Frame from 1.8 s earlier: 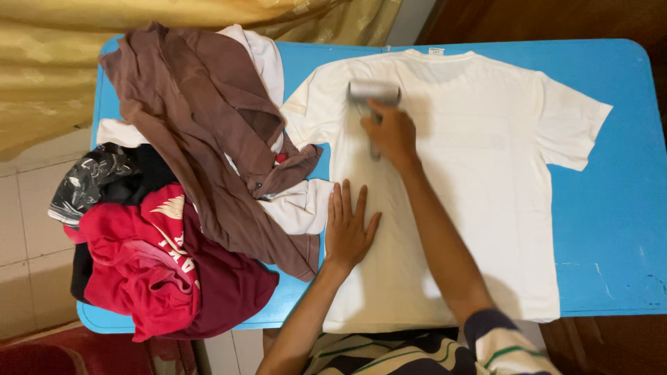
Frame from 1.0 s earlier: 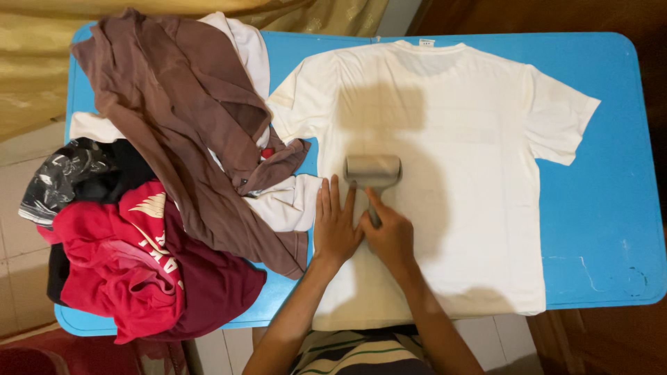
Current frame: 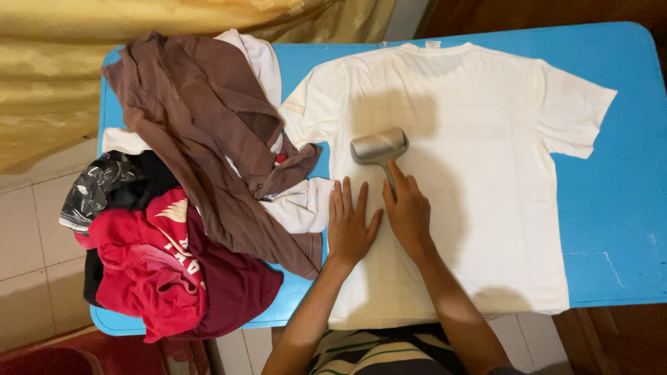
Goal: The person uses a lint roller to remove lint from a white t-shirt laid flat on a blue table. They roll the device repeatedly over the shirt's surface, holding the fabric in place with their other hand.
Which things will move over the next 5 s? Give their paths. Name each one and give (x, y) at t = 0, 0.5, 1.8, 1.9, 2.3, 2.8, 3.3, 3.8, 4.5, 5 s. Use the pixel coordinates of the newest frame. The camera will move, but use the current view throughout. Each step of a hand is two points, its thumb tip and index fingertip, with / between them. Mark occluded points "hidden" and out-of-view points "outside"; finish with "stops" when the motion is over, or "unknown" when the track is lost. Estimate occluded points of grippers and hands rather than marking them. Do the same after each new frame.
gray lint roller: (379, 148) (340, 64) (399, 76) (406, 94) (357, 93) (457, 92) (357, 118) (503, 114) (363, 78) (533, 72)
left hand: (380, 211)/(364, 184) (381, 213)/(365, 186) (377, 195)/(368, 173) (366, 142)/(365, 129) (341, 83)/(343, 63) (342, 85)/(344, 63) (338, 77)/(339, 63) (343, 79)/(340, 73) (337, 79)/(329, 56) (338, 79)/(328, 57)
right hand: (385, 184)/(391, 162) (353, 84)/(354, 62) (439, 91)/(431, 64) (448, 102)/(437, 80) (394, 100)/(382, 79) (496, 99)/(488, 80) (398, 123)/(380, 106) (537, 124)/(538, 108) (401, 80)/(383, 65) (574, 77)/(567, 59)

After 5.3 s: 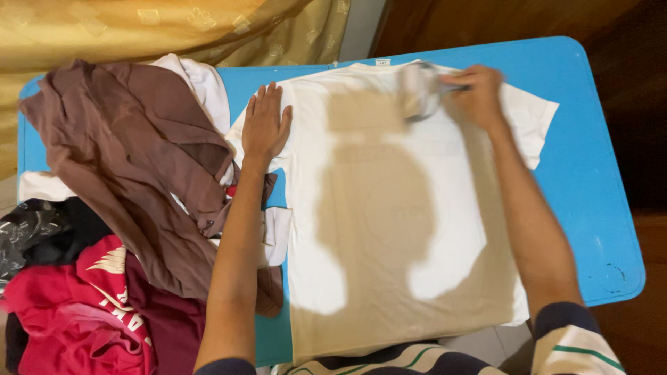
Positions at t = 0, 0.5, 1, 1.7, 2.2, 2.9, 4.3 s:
gray lint roller: (417, 92) (437, 104) (388, 108) (483, 96) (385, 92) (444, 87) (317, 105)
right hand: (457, 90)/(444, 76) (478, 109)/(462, 95) (427, 104)/(407, 95) (528, 98)/(511, 86) (421, 86)/(402, 76) (480, 83)/(466, 75) (359, 94)/(335, 88)

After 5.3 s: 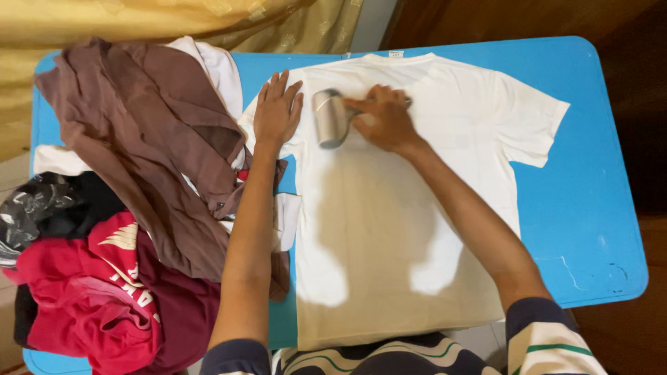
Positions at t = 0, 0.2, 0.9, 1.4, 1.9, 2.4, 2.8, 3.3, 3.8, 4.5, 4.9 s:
gray lint roller: (330, 119) (325, 125) (490, 118) (324, 136) (477, 143) (353, 150) (354, 165) (509, 174) (320, 191) (526, 194) (365, 199)
left hand: (300, 96)/(300, 82) (299, 96)/(298, 83) (300, 97)/(299, 86) (305, 126)/(301, 119) (308, 135)/(304, 127) (295, 132)/(295, 122) (294, 164)/(294, 144) (298, 163)/(298, 143) (302, 189)/(311, 153) (305, 194)/(316, 162) (308, 240)/(305, 187)
right hand: (358, 119)/(350, 103) (337, 112)/(340, 109) (510, 112)/(519, 106) (338, 124)/(352, 124) (499, 140)/(506, 138) (366, 143)/(378, 141) (365, 157)/(378, 153) (536, 176)/(544, 174) (330, 178)/(343, 176) (559, 198)/(565, 196) (378, 191)/(395, 189)

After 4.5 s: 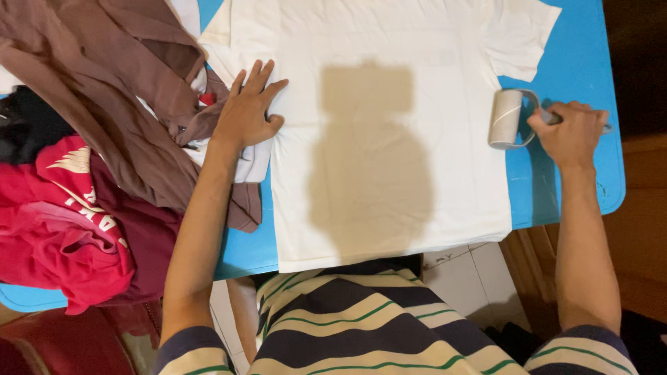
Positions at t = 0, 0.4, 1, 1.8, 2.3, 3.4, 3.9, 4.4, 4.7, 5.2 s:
gray lint roller: (509, 119) (339, 124) (420, 123) (294, 156) (436, 149) (367, 175) (501, 170) (299, 209) (426, 192) (409, 201)
left hand: (274, 119)/(284, 82) (279, 166)/(273, 110) (281, 180)/(270, 110) (285, 207)/(274, 124) (284, 214)/(272, 124) (287, 244)/(276, 154) (289, 245)/(278, 156) (293, 264)/(280, 173) (292, 266)/(279, 172) (299, 271)/(289, 173)
right hand: (541, 121)/(548, 119) (352, 114)/(370, 113) (439, 120)/(451, 121) (307, 143)/(322, 141) (459, 150)/(466, 151) (394, 162)/(399, 167) (547, 173)/(544, 176) (319, 192)/(329, 195) (456, 187)/(459, 188) (439, 193)/(442, 199)

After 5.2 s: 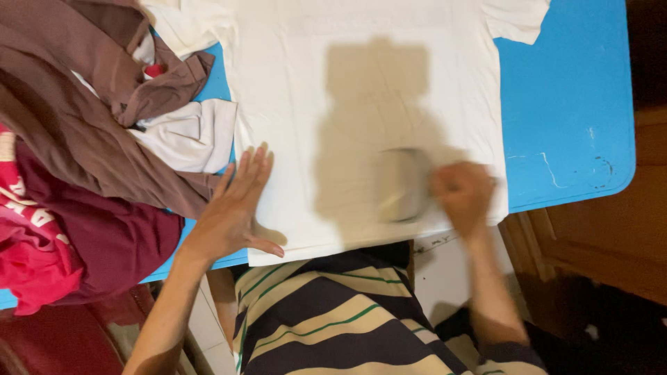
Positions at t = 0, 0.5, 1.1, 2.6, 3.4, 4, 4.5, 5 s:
gray lint roller: (400, 184) (362, 204) (415, 194) (453, 177) (447, 132) outside (428, 105) outside
left hand: (280, 262)/(265, 156) (284, 261)/(265, 161) (279, 245)/(258, 147) (414, 241)/(423, 206) (426, 218)/(430, 188) (423, 218)/(433, 186) (391, 193)/(389, 153) (394, 193)/(390, 155)
right hand: (433, 176)/(436, 182) (395, 193)/(397, 196) (452, 183)/(454, 187) (456, 220)/(476, 202) (452, 186)/(469, 154) (435, 17)/outside (425, 153)/(440, 123) outside

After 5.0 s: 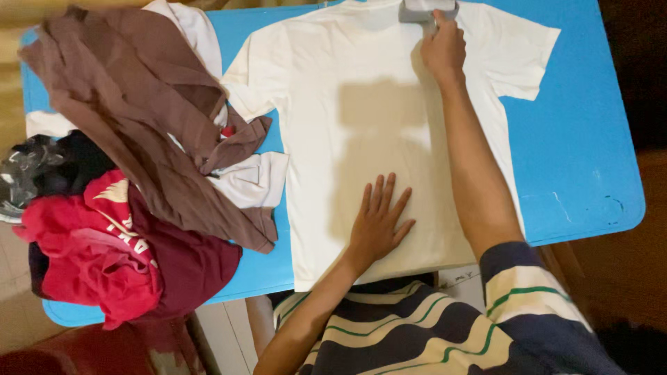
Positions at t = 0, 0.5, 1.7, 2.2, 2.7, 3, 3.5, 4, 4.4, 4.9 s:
gray lint roller: (428, 9) (425, 117) (394, 97) (380, 90) (365, 20) (364, 112) (352, 91) (343, 25) (342, 131) (329, 55)
left hand: (413, 220)/(408, 186) (405, 218)/(393, 183) (377, 211)/(378, 189) (362, 214)/(364, 185) (362, 209)/(362, 184) (340, 203)/(337, 178) (338, 202)/(327, 176) stops
right hand: (429, 29)/(438, 4) (430, 166)/(440, 140) (400, 147)/(410, 120) (382, 134)/(388, 107) (372, 37)/(372, 13) (376, 157)/(384, 131) (350, 137)/(358, 109) (345, 36)/(344, 11) (348, 175)/(354, 147) (334, 90)/(337, 62)

